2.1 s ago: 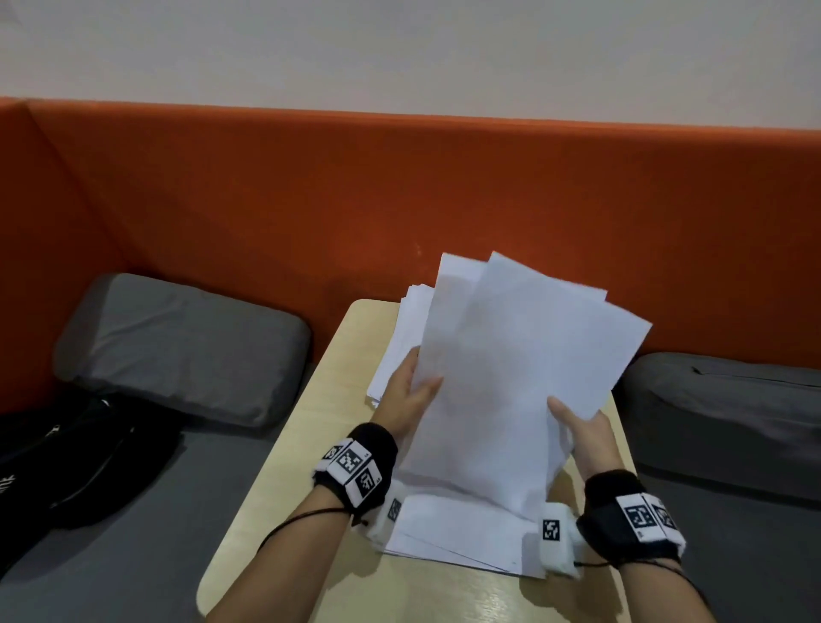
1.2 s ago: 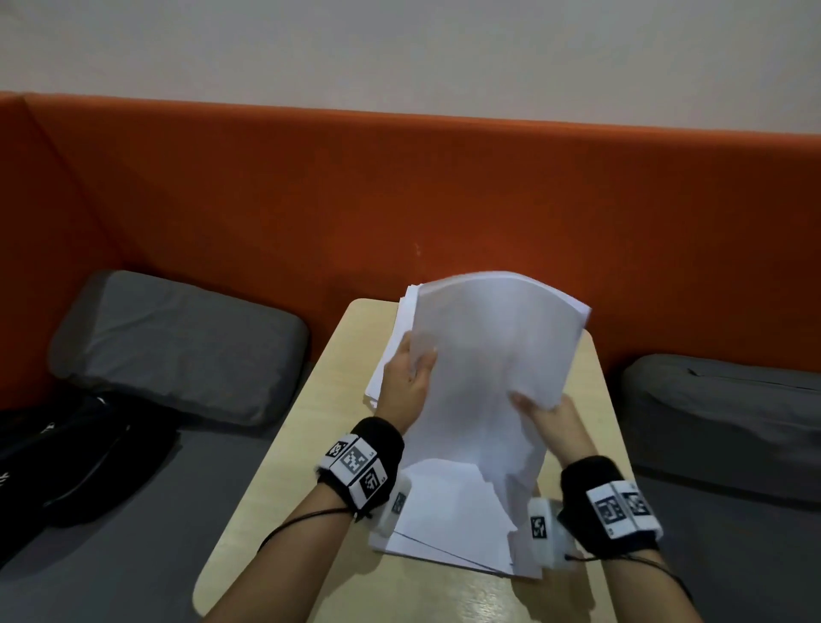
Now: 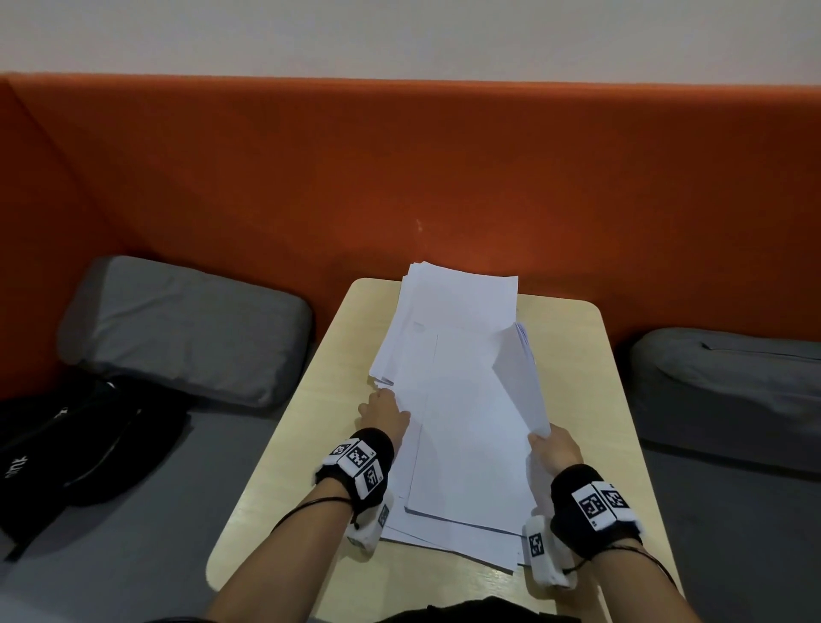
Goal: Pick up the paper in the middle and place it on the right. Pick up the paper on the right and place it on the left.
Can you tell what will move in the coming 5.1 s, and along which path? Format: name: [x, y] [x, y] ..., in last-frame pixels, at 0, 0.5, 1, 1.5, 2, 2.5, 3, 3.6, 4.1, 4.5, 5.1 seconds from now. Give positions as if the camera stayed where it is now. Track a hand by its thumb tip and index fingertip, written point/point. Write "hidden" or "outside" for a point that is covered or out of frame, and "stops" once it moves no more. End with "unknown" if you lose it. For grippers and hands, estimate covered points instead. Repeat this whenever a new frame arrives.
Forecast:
sheaf of white paper: [472, 426] [472, 427] [473, 427] [473, 429] [470, 428] [490, 398] [482, 427] [486, 426] [505, 345] [487, 362] [486, 366]
left hand: [404, 411]/[391, 397] [394, 415]/[396, 409] [402, 416]/[388, 388] [397, 414]/[384, 388] [398, 406]/[396, 385] [403, 393]/[406, 390] [405, 412]/[387, 376] [403, 404]/[409, 399] [438, 351]/[443, 329] [424, 298]/[417, 267] [427, 337]/[432, 328]
right hand: [536, 438]/[533, 438] [536, 439]/[533, 437] [536, 440]/[532, 438] [536, 440]/[534, 439] [536, 441]/[533, 440] [556, 426]/[561, 421] [545, 447]/[546, 443] [544, 446]/[546, 441] [535, 379]/[544, 365] [544, 327]/[547, 311] [516, 380]/[519, 374]

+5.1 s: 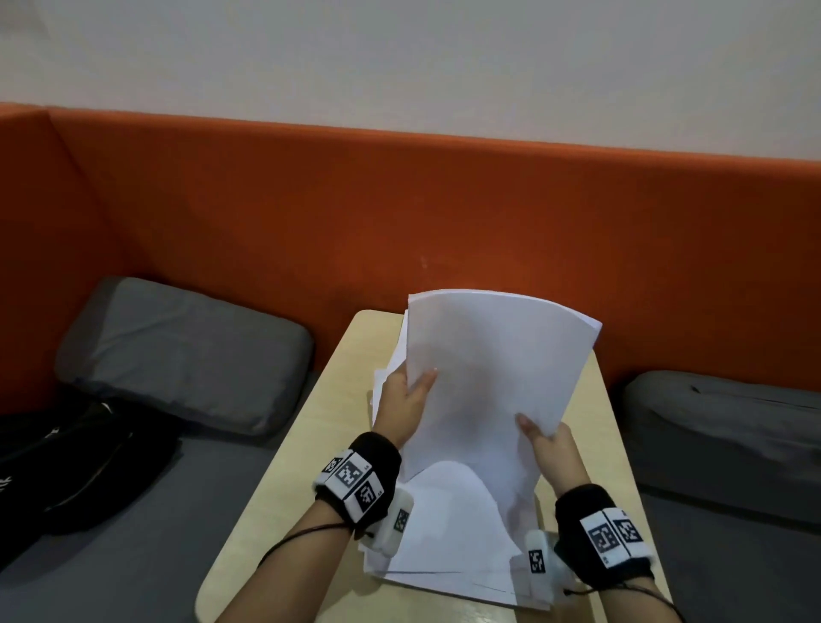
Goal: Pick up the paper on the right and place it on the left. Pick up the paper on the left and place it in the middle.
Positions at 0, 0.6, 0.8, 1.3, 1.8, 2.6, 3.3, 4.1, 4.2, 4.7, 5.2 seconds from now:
sheaf of white paper: [488, 398] [474, 460] [471, 462] [472, 458] [494, 438] [491, 408] [486, 493] [488, 500] [490, 496] [490, 496] [480, 494]
left hand: [432, 368]/[437, 360] [401, 437]/[385, 423] [390, 433]/[393, 419] [404, 441]/[402, 443] [453, 427]/[463, 410] [455, 359]/[452, 354] [406, 450]/[397, 425] [411, 451]/[423, 450] [408, 446]/[412, 437] [416, 444]/[414, 430] [447, 452]/[428, 424]
right hand: [517, 414]/[519, 408] [532, 475]/[529, 473] [531, 477]/[530, 476] [534, 478]/[535, 477] [532, 452]/[538, 442] [523, 396]/[525, 396] [543, 481]/[543, 479] [550, 483]/[552, 483] [553, 482]/[556, 483] [554, 482]/[557, 482] [538, 479]/[536, 476]

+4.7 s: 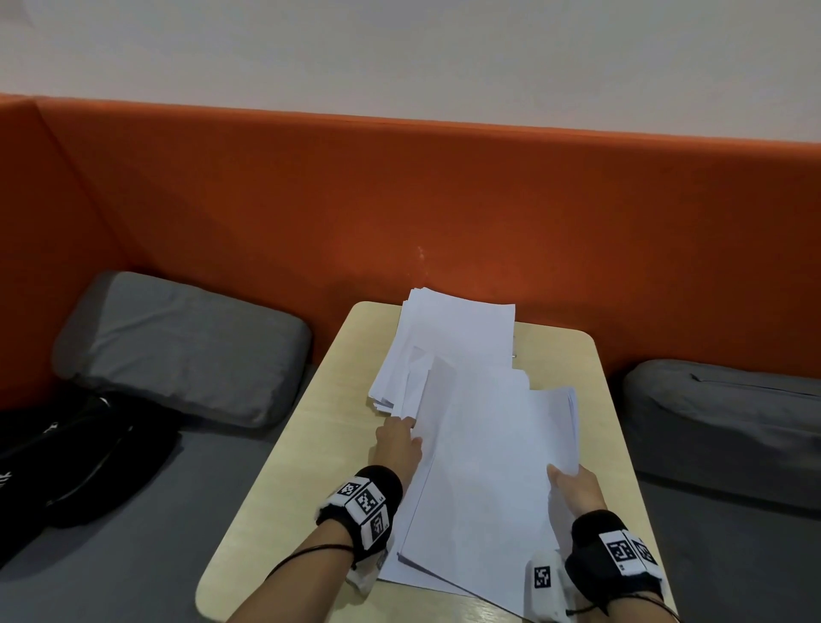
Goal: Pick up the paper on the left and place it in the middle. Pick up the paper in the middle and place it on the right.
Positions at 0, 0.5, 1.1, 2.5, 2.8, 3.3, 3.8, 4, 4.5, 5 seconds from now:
sheaf of white paper: [489, 487] [479, 484] [518, 318] [487, 408] [527, 410] [501, 486] stops
left hand: [414, 436]/[413, 422] [446, 443]/[427, 415] [449, 326]/[447, 303] [444, 360]/[439, 349] [422, 433]/[411, 416] [405, 451]/[409, 442] [400, 445]/[405, 431] [396, 436]/[407, 429] [391, 439]/[401, 424] [399, 430]/[409, 440]
right hand: [552, 472]/[556, 472] [537, 470]/[535, 466] [557, 349]/[558, 332] [527, 398]/[533, 379] [576, 411]/[579, 403] [557, 473]/[561, 475] stops

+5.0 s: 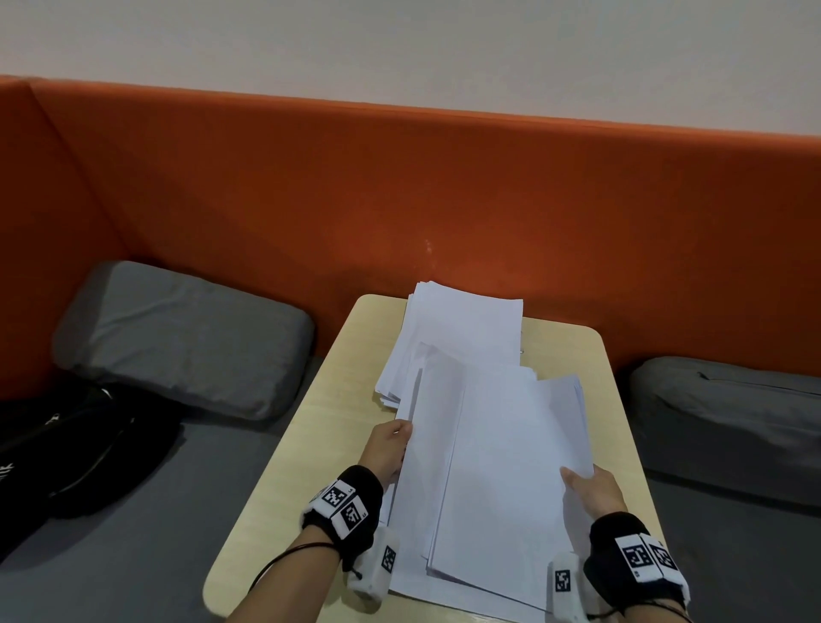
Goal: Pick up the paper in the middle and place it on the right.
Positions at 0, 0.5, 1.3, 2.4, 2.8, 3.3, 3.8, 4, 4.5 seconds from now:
sheaf of white paper: [507, 482] [504, 484] [494, 480] [534, 360] [508, 400] [511, 469] [490, 490] stops
left hand: [408, 427]/[418, 438] [412, 426]/[414, 413] [437, 446]/[434, 441] [454, 363]/[462, 339] [450, 364]/[449, 341] [410, 443]/[403, 422] [398, 436]/[403, 426] [399, 429]/[404, 420] [408, 430]/[407, 419]
right hand: [564, 473]/[572, 475] [563, 472]/[570, 474] [548, 473]/[550, 473] [588, 369]/[597, 346] [536, 391]/[544, 390] [560, 452]/[564, 453] [544, 473]/[550, 472] stops

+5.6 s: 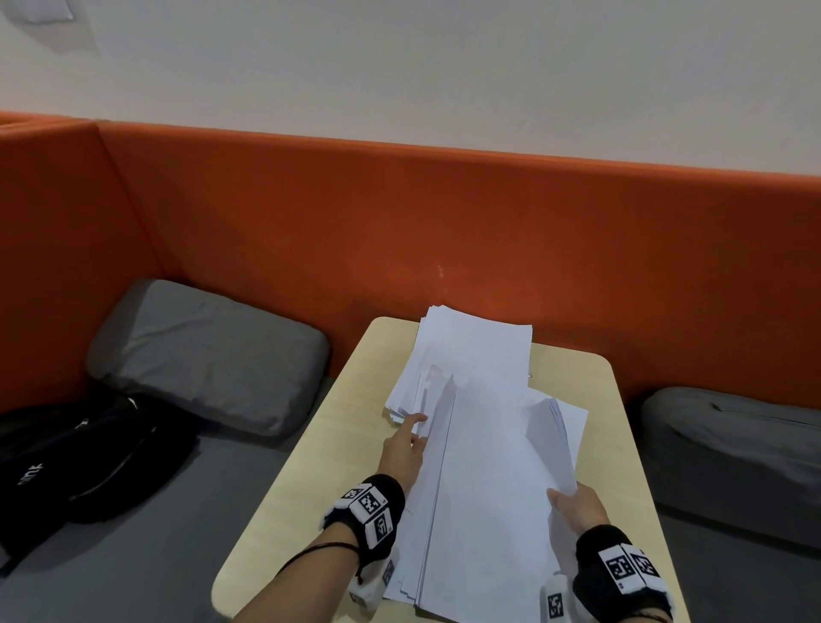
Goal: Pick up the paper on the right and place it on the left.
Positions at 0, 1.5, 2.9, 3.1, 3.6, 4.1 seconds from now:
sheaf of white paper: [495, 505] [500, 461] [508, 390] [526, 413] [494, 476] [493, 477]
left hand: [418, 437]/[429, 421] [454, 439]/[453, 417] [455, 411]/[450, 387] [404, 454]/[421, 426] [403, 464]/[413, 438] [420, 466]/[416, 441]
right hand: [551, 495]/[555, 497] [557, 458]/[580, 454] [540, 417]/[544, 410] [570, 422]/[575, 423] [552, 489]/[555, 493] [554, 488]/[554, 489]

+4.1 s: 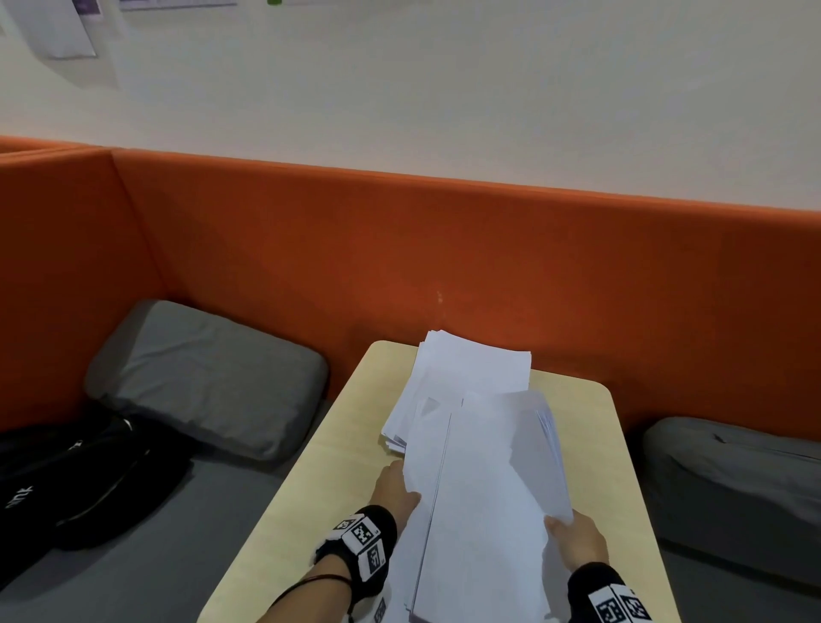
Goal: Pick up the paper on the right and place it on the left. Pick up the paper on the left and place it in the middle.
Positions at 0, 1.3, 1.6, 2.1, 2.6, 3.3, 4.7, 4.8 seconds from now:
sheaf of white paper: [490, 509] [492, 516] [490, 516] [487, 507] [490, 506] [505, 453] [483, 516] [483, 517]
left hand: [415, 496]/[411, 469] [419, 480]/[420, 463] [413, 477]/[419, 462] [411, 482]/[418, 454] [424, 482]/[425, 452] [444, 435]/[446, 405] [392, 472]/[408, 463] [392, 469]/[404, 461]
right hand: [552, 523]/[553, 523] [552, 525]/[556, 527] [552, 526]/[554, 527] [549, 515]/[551, 513] [555, 518]/[553, 519] [550, 467]/[563, 455] [549, 505]/[549, 501] [549, 505]/[551, 503]

